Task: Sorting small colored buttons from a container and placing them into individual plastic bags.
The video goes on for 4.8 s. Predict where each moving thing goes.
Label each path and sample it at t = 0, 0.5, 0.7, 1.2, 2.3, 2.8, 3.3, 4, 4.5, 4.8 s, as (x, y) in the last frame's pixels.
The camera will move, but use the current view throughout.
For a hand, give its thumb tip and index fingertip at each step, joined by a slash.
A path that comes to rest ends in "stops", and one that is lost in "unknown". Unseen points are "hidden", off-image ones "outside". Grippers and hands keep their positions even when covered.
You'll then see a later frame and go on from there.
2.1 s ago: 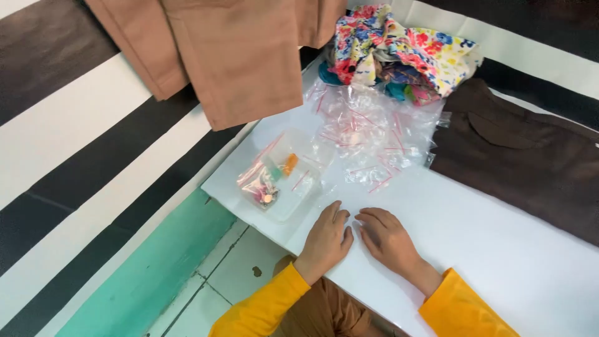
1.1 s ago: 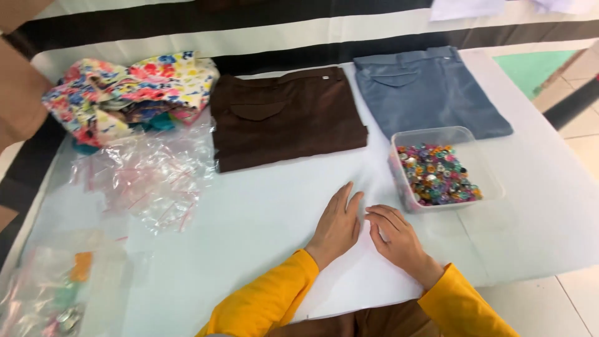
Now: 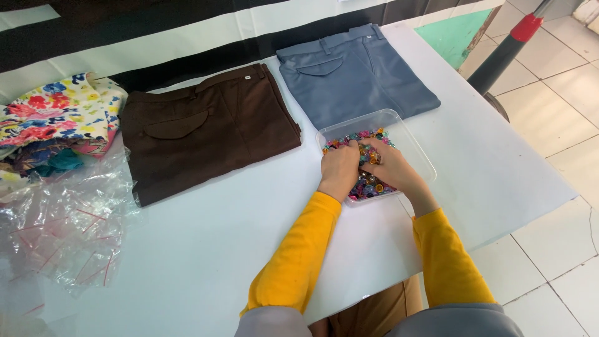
translucent purple button: hidden hidden hidden hidden hidden (357, 138) (358, 136) (251, 174) (260, 188) (259, 188)
translucent purple button: hidden hidden hidden hidden hidden hidden (376, 135) (315, 164) (277, 183) (277, 183)
left hand: (348, 161)/(350, 153) (357, 150)/(363, 132) (353, 149)/(363, 131) (358, 143)/(361, 123) (360, 147)/(357, 144) (361, 142)/(360, 130) (360, 141)/(357, 133) (253, 179)/(253, 171) (257, 195)/(260, 188) (256, 195)/(258, 186)
right hand: (362, 166)/(360, 140) (367, 147)/(364, 130) (367, 149)/(365, 133) (370, 144)/(368, 134) (375, 135)/(370, 128) (370, 145)/(368, 133) (377, 135)/(367, 127) (273, 203)/(265, 201) (279, 186)/(271, 183) (280, 185)/(272, 181)

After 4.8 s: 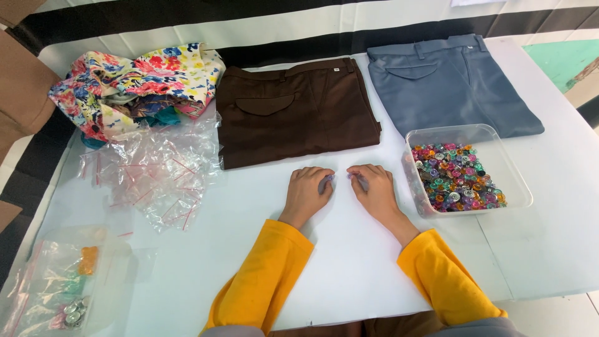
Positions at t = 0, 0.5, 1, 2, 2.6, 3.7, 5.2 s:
left hand: (329, 182)/(333, 175) (330, 180)/(330, 176) (333, 183)/(330, 169) (448, 201)/(446, 160) (443, 167)/(440, 152) (461, 164)/(459, 155) (461, 155)/(459, 149)
right hand: (355, 178)/(348, 173) (352, 179)/(346, 171) (352, 182)/(350, 169) (439, 207)/(444, 166) (458, 173)/(461, 152) (483, 162)/(465, 148) (483, 149)/(464, 149)

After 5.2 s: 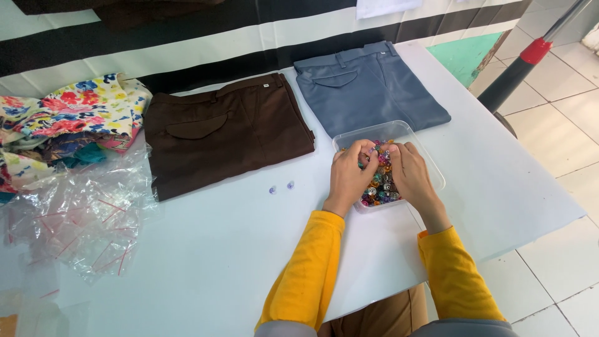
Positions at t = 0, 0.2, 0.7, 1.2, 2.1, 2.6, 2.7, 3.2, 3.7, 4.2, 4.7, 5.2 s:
translucent purple button: (373, 150) (364, 151) (240, 197) (219, 208) (221, 212) (220, 211) (222, 211) (219, 211) (217, 212) (222, 210) (227, 207) (227, 207)
translucent purple button: hidden (395, 148) (286, 191) (250, 202) stops
left hand: (376, 154)/(373, 148) (367, 155)/(365, 148) (242, 199)/(243, 192) (226, 213)/(224, 202) (225, 215)/(223, 208) (224, 216)/(221, 209) (224, 217)/(221, 209) (223, 216)/(222, 209) (222, 217)/(220, 205) (234, 206)/(227, 190) (377, 202)/(372, 175) (370, 184)/(371, 172)
right hand: (393, 145)/(380, 148) (398, 150)/(388, 146) (282, 200)/(266, 187) (246, 206)/(244, 205) (246, 210)/(239, 208) (243, 208)/(237, 204) (245, 208)/(238, 203) (242, 208)/(240, 205) (246, 208)/(240, 203) (331, 183)/(322, 172) (372, 216)/(376, 167) (378, 183)/(378, 162)

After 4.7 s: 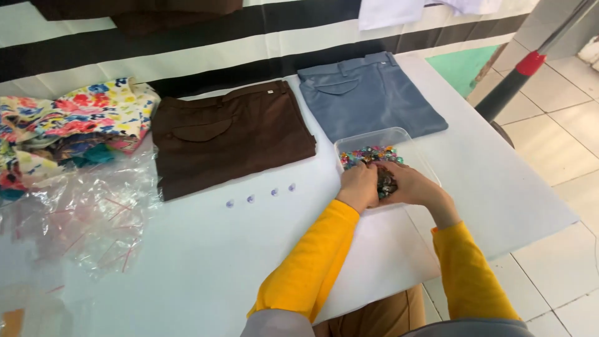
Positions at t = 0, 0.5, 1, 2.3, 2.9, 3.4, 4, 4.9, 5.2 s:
translucent purple button: hidden hidden hidden hidden hidden (379, 149) (377, 148) (340, 163) (271, 213)
translucent purple button: hidden hidden hidden hidden hidden hidden (387, 151) (363, 161) (299, 201)
left hand: (376, 197)/(371, 172) (369, 180)/(369, 169) (370, 163)/(365, 150) (380, 154)/(381, 148) (381, 151)/(381, 145) (380, 154)/(378, 148) (376, 152)/(377, 145) (344, 167)/(338, 160) (274, 221)/(272, 211)
right hand: (370, 208)/(374, 163) (376, 179)/(376, 160) (388, 161)/(381, 152) (395, 155)/(392, 144) (390, 160)/(389, 144) (386, 163)/(387, 141) (390, 156)/(387, 147) (365, 163)/(360, 154) (302, 205)/(295, 197)

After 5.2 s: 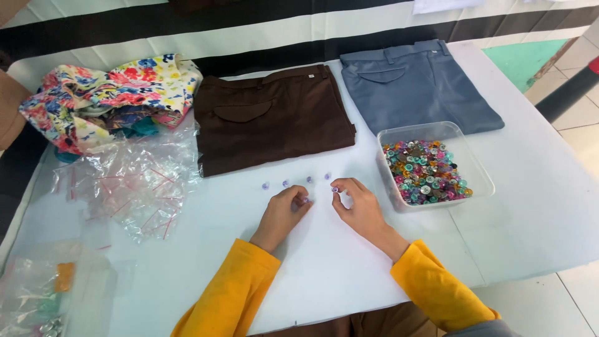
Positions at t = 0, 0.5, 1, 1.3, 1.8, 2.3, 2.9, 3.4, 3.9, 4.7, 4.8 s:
left hand: (309, 207)/(307, 197) (314, 200)/(307, 195) (313, 201)/(308, 194) (312, 198)/(307, 193) (319, 199)/(312, 193) (413, 200)/(413, 197) (405, 178)/(406, 174) (414, 160)/(414, 152) (423, 163)/(422, 151) stops
right hand: (338, 195)/(333, 186) (331, 197)/(326, 190) (329, 198)/(326, 190) (329, 198)/(326, 189) (335, 200)/(330, 192) (434, 198)/(425, 186) (409, 188)/(411, 166) (437, 169)/(426, 152) (429, 170)/(427, 154) (444, 172)/(434, 151) (440, 172)/(433, 151)

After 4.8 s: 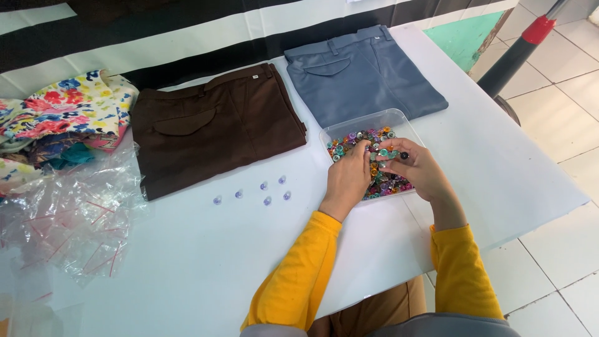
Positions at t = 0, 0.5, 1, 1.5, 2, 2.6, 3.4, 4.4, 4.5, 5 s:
translucent purple button: hidden hidden hidden hidden (369, 149) (255, 204) (215, 225) stops
translucent purple button: hidden hidden hidden hidden (376, 154) (292, 209) (240, 219) stops
left hand: (367, 153)/(368, 143) (375, 155)/(376, 144) (370, 158)/(373, 160) (368, 158)/(369, 159) (365, 155)/(373, 142) (257, 206)/(251, 199) (217, 233)/(216, 225) stops
right hand: (388, 164)/(379, 142) (385, 153)/(387, 139) (381, 162)/(380, 158) (393, 157)/(383, 141) (376, 157)/(374, 152) (293, 212)/(287, 203) (242, 221)/(237, 216) (253, 213)/(247, 204) (260, 209)/(256, 200) (263, 212)/(258, 209)

